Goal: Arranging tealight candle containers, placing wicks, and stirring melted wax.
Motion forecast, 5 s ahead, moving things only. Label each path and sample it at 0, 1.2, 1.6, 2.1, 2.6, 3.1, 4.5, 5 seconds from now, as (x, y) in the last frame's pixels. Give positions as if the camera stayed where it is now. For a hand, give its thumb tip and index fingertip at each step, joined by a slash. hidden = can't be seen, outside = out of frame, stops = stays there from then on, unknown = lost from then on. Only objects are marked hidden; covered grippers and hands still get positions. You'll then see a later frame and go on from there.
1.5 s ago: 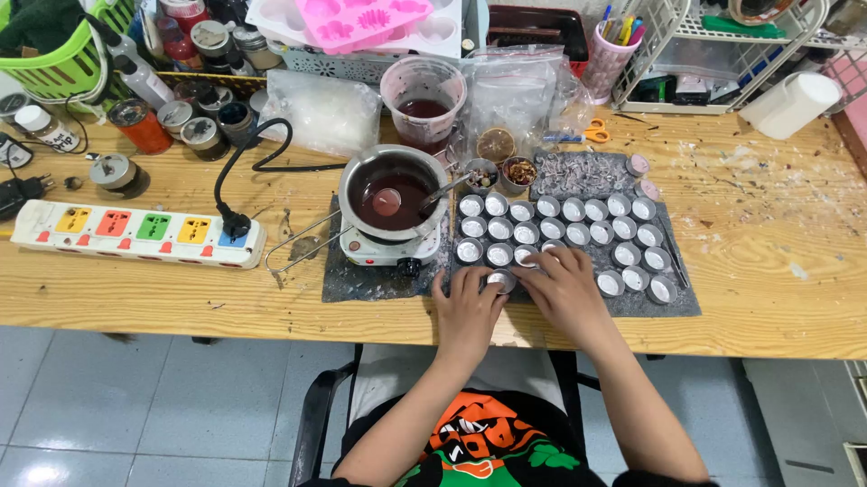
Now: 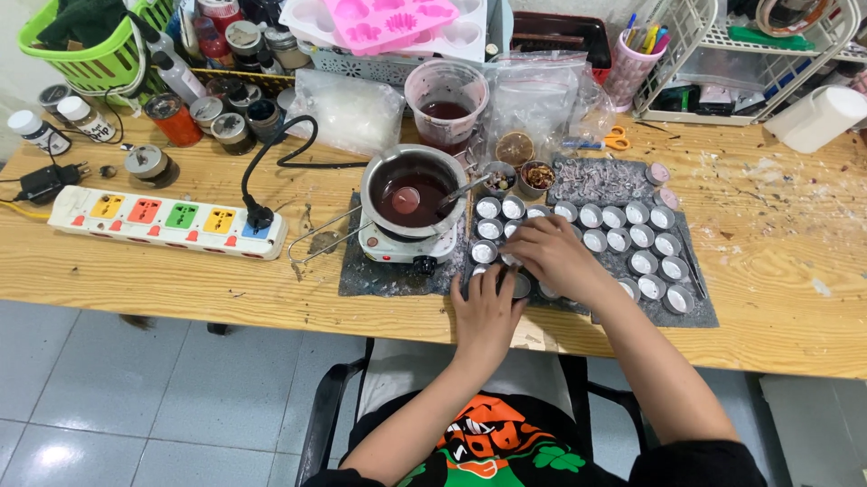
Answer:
aluminium tealight cup: hidden hidden (540, 259) (559, 246) (550, 264) (554, 257) stops
left hand: (523, 303)/(511, 268) (531, 295)/(507, 253) (536, 289)/(514, 264) (530, 292)/(513, 263) (533, 295)/(509, 265) (546, 298)/(536, 256) (530, 292)/(516, 269) (531, 292)/(515, 265)
right hand: (517, 261)/(504, 253) (523, 262)/(517, 253) (540, 276)/(542, 269) (558, 258)/(558, 253) (551, 281)/(550, 274) (572, 305)/(571, 271) (534, 258)/(527, 238) (524, 245)/(524, 239)

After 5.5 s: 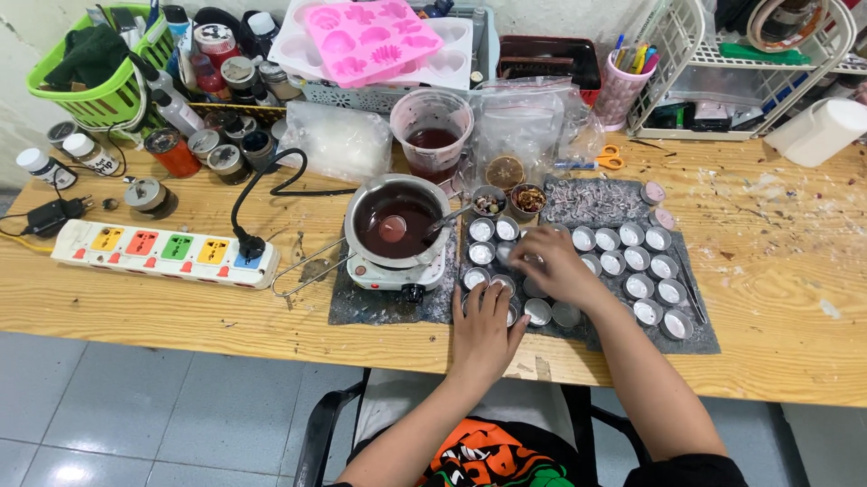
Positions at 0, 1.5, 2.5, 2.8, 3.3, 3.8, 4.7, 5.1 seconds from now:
aluminium tealight cup: hidden (530, 218) (528, 242) stops
left hand: (525, 320)/(505, 288) (546, 294)/(514, 262) (522, 308)/(509, 279) (458, 344)/(453, 327) (451, 338)/(457, 334) (521, 326)/(500, 290) (532, 324)/(499, 282) (531, 299)/(492, 260)
right hand: (516, 265)/(514, 260) (524, 220)/(527, 216) (539, 231)/(543, 221) (582, 346)/(583, 326) (575, 346)/(580, 341) (505, 274)/(500, 264) (493, 262)/(489, 255) (496, 251)/(489, 240)

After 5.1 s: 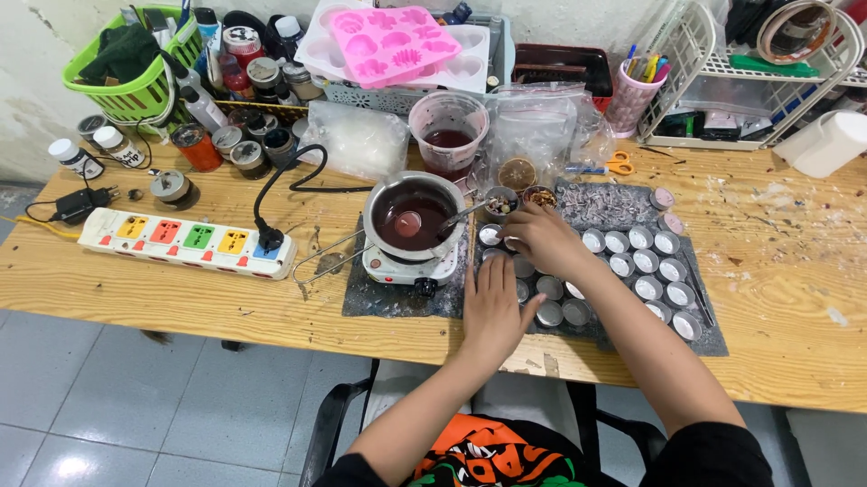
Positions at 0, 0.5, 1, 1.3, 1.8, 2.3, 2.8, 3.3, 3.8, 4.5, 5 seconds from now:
aluminium tealight cup: (541, 241) (541, 241) (541, 241) (541, 241) (541, 241) (541, 241) (541, 241) (541, 241) (541, 241) (560, 223) (567, 238)
aluminium tealight cup: hidden hidden hidden hidden hidden (548, 265) (548, 265) (556, 249) (546, 265) stops
left hand: (543, 296)/(506, 257) (542, 289)/(500, 261) (545, 290)/(500, 262) (535, 286)/(503, 255) (545, 292)/(531, 264) (562, 316)/(546, 298) (559, 308)/(538, 301) (566, 313)/(538, 300) (576, 299)/(549, 269) (586, 302)/(544, 275) (570, 291)/(549, 255)
right hand: (509, 249)/(502, 238) (502, 241)/(499, 236) (502, 243)/(498, 239) (525, 247)/(519, 238) (551, 277)/(550, 270) (549, 279)/(546, 270) (552, 271)/(550, 264) (559, 262)/(559, 256) (555, 251)/(547, 243) (566, 236)/(566, 228) (576, 254)/(573, 244)

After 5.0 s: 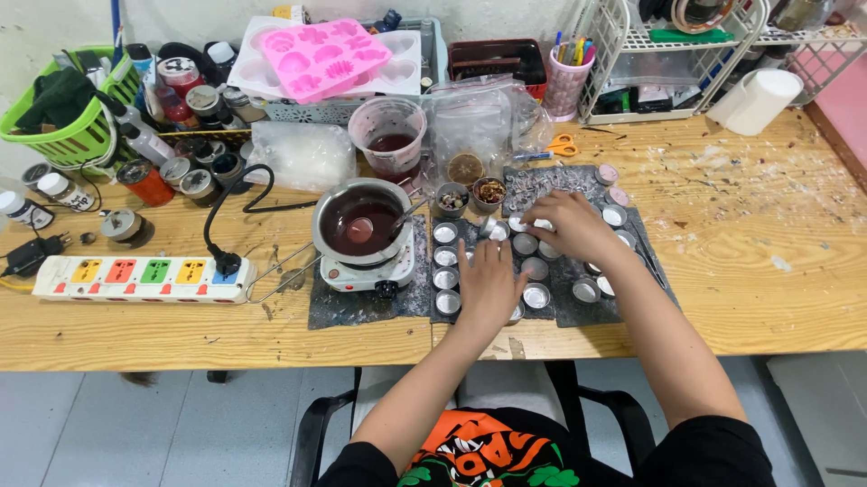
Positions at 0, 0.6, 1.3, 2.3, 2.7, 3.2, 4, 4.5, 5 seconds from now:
aluminium tealight cup: (518, 223) (499, 232) stops
aluminium tealight cup: (524, 243) (524, 243) (524, 243) (524, 243) (524, 243) (524, 243) (529, 243) (522, 242) (524, 218)
left hand: (527, 273)/(503, 242) (502, 252)/(482, 219) (496, 313)/(475, 261) (512, 320)/(503, 273) (463, 314)/(460, 279) (521, 267)/(518, 241) (526, 251)/(526, 237) (517, 286)/(521, 282) (513, 285)/(519, 283)
right hand: (528, 237)/(524, 228) (509, 249)/(504, 237) (522, 304)/(509, 284) (492, 246)/(466, 219) (539, 249)/(535, 235) (534, 287)/(529, 276) (543, 260)/(537, 243) (532, 258)/(528, 253) (543, 226)/(544, 218)

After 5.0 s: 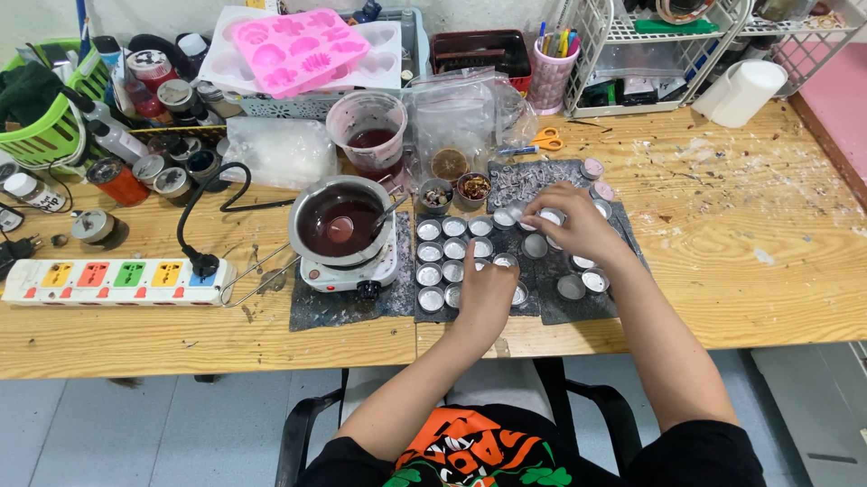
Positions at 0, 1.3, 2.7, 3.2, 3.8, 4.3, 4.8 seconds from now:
aluminium tealight cup: (535, 245) hidden (541, 216) (536, 228) (538, 239) (539, 241) (558, 235)
left hand: (498, 284)/(504, 281) (526, 278)/(512, 262) (543, 278)/(521, 269) (535, 288)/(531, 277) (554, 300)/(543, 265) (551, 311)/(538, 271) (550, 316)/(534, 274)
right hand: (526, 224)/(527, 216) (511, 235)/(509, 232) (542, 213)/(542, 207) (535, 225)/(535, 219) (537, 237)/(533, 229) (540, 236)/(537, 229) (540, 239)/(540, 230)

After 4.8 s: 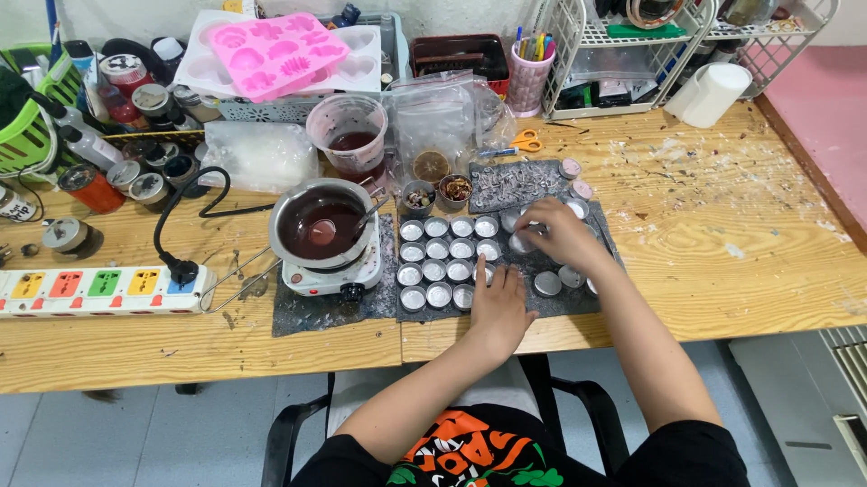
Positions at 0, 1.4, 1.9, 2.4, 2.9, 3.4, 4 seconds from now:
aluminium tealight cup: (512, 221) (547, 204) (534, 211) (531, 211) (554, 211) (537, 208) (533, 206)
left hand: (534, 313)/(517, 272) (516, 222)/(513, 209) (514, 214)/(516, 210) (513, 221)/(516, 213) (513, 212)/(516, 219) (509, 215)/(518, 219) (512, 222)/(515, 221)
right hand: (522, 238)/(522, 228) (554, 200)/(552, 192) (537, 232)/(535, 225) (540, 226)/(540, 220) (558, 207)/(556, 197) (548, 220)/(545, 210) (543, 225)/(539, 213)

